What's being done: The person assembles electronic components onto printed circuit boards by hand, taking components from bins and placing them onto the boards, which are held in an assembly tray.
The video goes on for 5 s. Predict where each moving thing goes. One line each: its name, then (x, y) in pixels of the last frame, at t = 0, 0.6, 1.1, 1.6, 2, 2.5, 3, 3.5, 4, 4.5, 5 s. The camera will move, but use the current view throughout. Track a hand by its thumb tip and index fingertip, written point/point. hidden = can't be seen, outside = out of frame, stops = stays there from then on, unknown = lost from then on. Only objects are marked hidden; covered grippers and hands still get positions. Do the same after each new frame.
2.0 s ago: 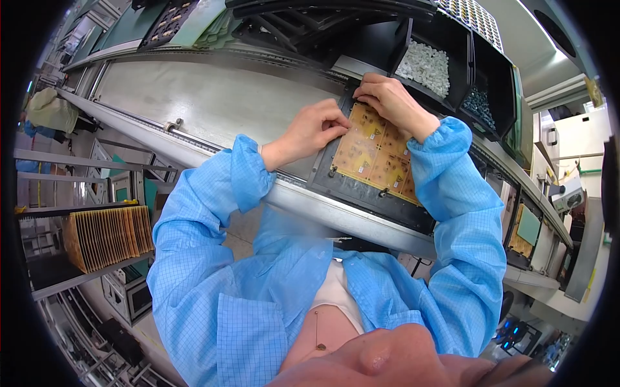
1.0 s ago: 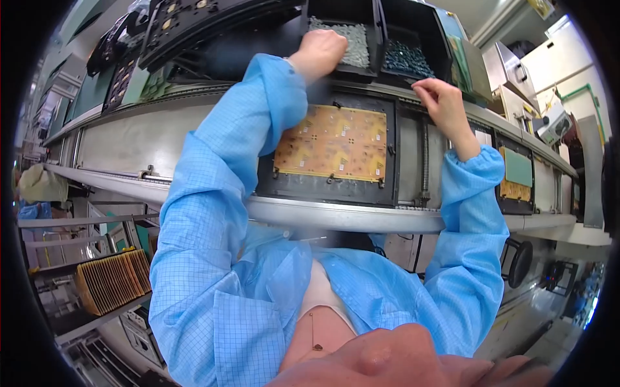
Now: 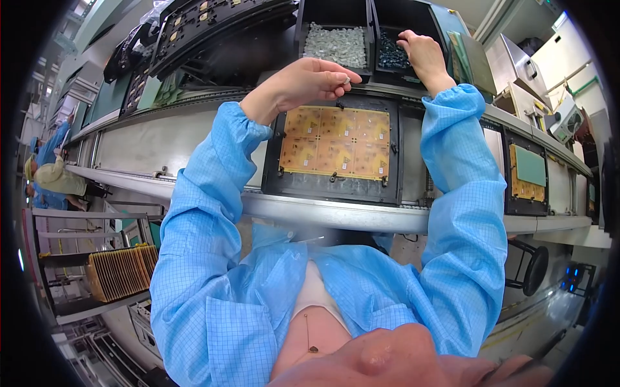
small white connector: (346, 80) (387, 113) (390, 114) stops
small dark blue component: (399, 40) (410, 63) (412, 96) (417, 103) (411, 110) (412, 119) (408, 124) (410, 124) (375, 121) stops
small white connector: hidden hidden hidden hidden hidden (340, 62) (339, 102) (336, 102) (335, 103) (335, 105) (329, 104)
left hand: (347, 75)/(357, 81) (384, 112)/(382, 108) (386, 112)/(381, 110) (387, 98)/(384, 93) (342, 50)/(340, 46) (339, 66)/(338, 61) (334, 105)/(335, 100) (332, 105)/(332, 101) (330, 104)/(331, 100) (328, 108)/(330, 103) (323, 106)/(329, 102)
right hand: (398, 40)/(403, 38) (416, 63)/(417, 61) (421, 99)/(418, 97) (423, 105)/(420, 101) (418, 111)/(409, 104) (413, 117)/(409, 112) (409, 124)/(405, 114) (411, 122)/(407, 111) (419, 117)/(413, 104) (398, 97)/(392, 93) (379, 32)/(381, 25)

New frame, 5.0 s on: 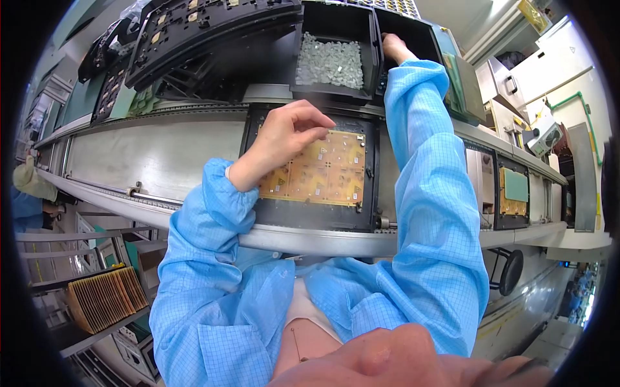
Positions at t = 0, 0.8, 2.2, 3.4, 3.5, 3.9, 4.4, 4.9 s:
small white connector: (329, 131) (362, 158) (379, 168) hidden hidden (379, 174) stops
small dark blue component: hidden (394, 64) (372, 159) (396, 150) (397, 149) (404, 149) (406, 164) (396, 175)
left hand: (322, 132)/(329, 127) (358, 155)/(361, 148) (371, 167)/(375, 158) (370, 167)/(375, 160) (369, 165)/(374, 159) (370, 151)/(371, 147) (348, 60)/(342, 53) (339, 66)/(337, 63)
right hand: (372, 46)/(374, 39) (402, 68)/(399, 67) (377, 167)/(373, 160) (406, 156)/(401, 150) (406, 156)/(401, 150) (413, 156)/(406, 151) (413, 166)/(405, 158) (402, 181)/(398, 175)

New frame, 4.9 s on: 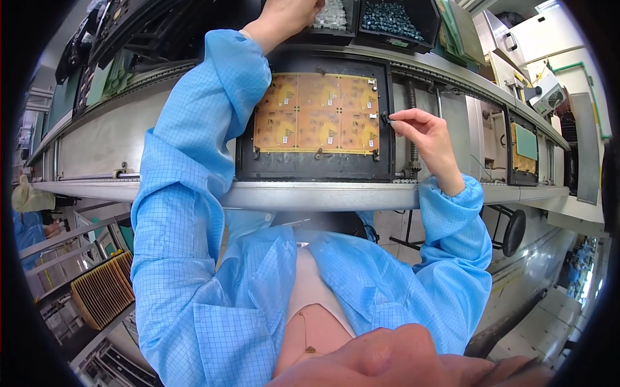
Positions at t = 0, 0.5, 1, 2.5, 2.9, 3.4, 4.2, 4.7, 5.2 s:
small dark blue component: (389, 119) (377, 120) (370, 117) stops
small white connector: hidden (317, 20) (309, 42) (312, 79) (321, 77) (322, 76) (342, 75) stops
small dark blue component: hidden hidden hidden (375, 16) (366, 73) (366, 76) (376, 75) (358, 80) (354, 78)
left hand: (315, 8)/(313, 6) (314, 19)/(318, 13) (309, 44)/(311, 38) (308, 80)/(309, 79) (317, 77)/(316, 72) (318, 78)/(315, 74) (315, 17)/(312, 17) (320, 20)/(317, 19) (306, 43)/(307, 38)
right hand: (397, 124)/(391, 118) (390, 122)/(387, 114) (387, 124)/(378, 114) (379, 15)/(378, 12) (372, 75)/(368, 70) (371, 79)/(367, 74) (387, 74)/(371, 71) (366, 81)/(355, 75) (361, 82)/(353, 76)

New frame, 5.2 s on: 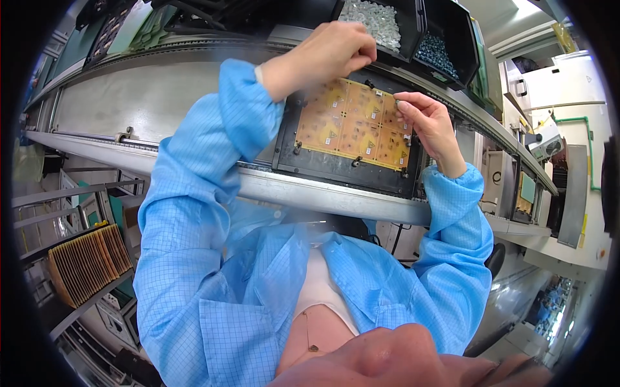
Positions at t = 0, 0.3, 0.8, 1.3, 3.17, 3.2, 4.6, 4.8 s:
small dark blue component: (397, 101) (385, 101) (386, 101) (388, 100) hidden hidden (408, 110) (408, 110)
small white connector: (372, 60) (358, 104) (352, 96) (350, 92) (396, 132) (396, 133) (402, 136) (402, 136)
small dark blue component: hidden hidden hidden hidden (430, 50) (431, 51) (430, 136) (417, 138)
left hand: (367, 57)/(368, 53) (353, 102)/(356, 97) (348, 95)/(351, 91) (346, 93)/(349, 89) (387, 125)/(391, 122) (387, 124)/(391, 122) (376, 38)/(374, 34) (394, 45)/(391, 38)
right hand: (403, 107)/(395, 98) (391, 106)/(386, 100) (394, 106)/(390, 91) (398, 101)/(392, 86) (430, 52)/(432, 52) (432, 52)/(433, 52) (434, 138)/(426, 129) (418, 141)/(415, 132)

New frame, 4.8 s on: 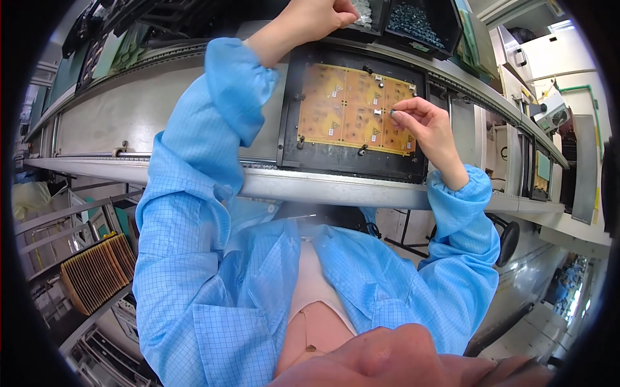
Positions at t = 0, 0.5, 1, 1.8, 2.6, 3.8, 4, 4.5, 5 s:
small dark blue component: (392, 112) (378, 117) (376, 119) (380, 119) (384, 120) (396, 124) stops
small white connector: (357, 18) (316, 50) (316, 57) (324, 69) (325, 73) (323, 77) (325, 78) (362, 76) (363, 74)
small dark blue component: hidden hidden hidden hidden hidden hidden hidden (390, 37) (393, 72)
left hand: (351, 19)/(349, 12) (320, 50)/(324, 49) (320, 58)/(323, 54) (329, 73)/(328, 74) (330, 72)/(328, 74) (322, 73)/(330, 78) (323, 74)/(331, 75) (350, 74)/(355, 73) (355, 72)/(352, 69)
right hand: (396, 115)/(393, 107) (386, 119)/(385, 113) (384, 120)/(385, 115) (396, 119)/(391, 112) (401, 138)/(388, 122) (386, 13)/(387, 9) (386, 16)/(385, 11) (395, 42)/(393, 34) (398, 77)/(395, 71)

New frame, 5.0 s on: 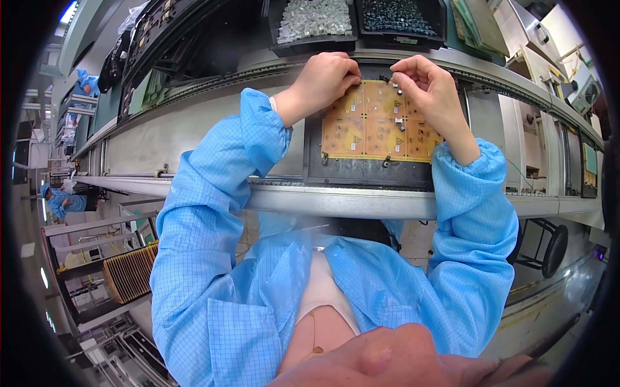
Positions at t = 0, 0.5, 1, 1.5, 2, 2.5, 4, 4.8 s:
small dark blue component: (392, 72) (390, 76) (391, 78) (396, 82) (387, 93) (384, 88) (385, 89) (391, 89)
left hand: (358, 80)/(355, 77) (359, 81)/(359, 77) (357, 83)/(358, 81) (329, 27)/(328, 24) (334, 28)/(329, 24) (331, 22)/(333, 20) (327, 7)/(329, 7) (324, 41)/(327, 35)
right hand: (397, 77)/(395, 71) (397, 80)/(394, 73) (398, 81)/(393, 75) (403, 84)/(397, 78) (393, 89)/(384, 86) (388, 87)/(388, 82) (389, 86)/(392, 82) (410, 93)/(395, 83)

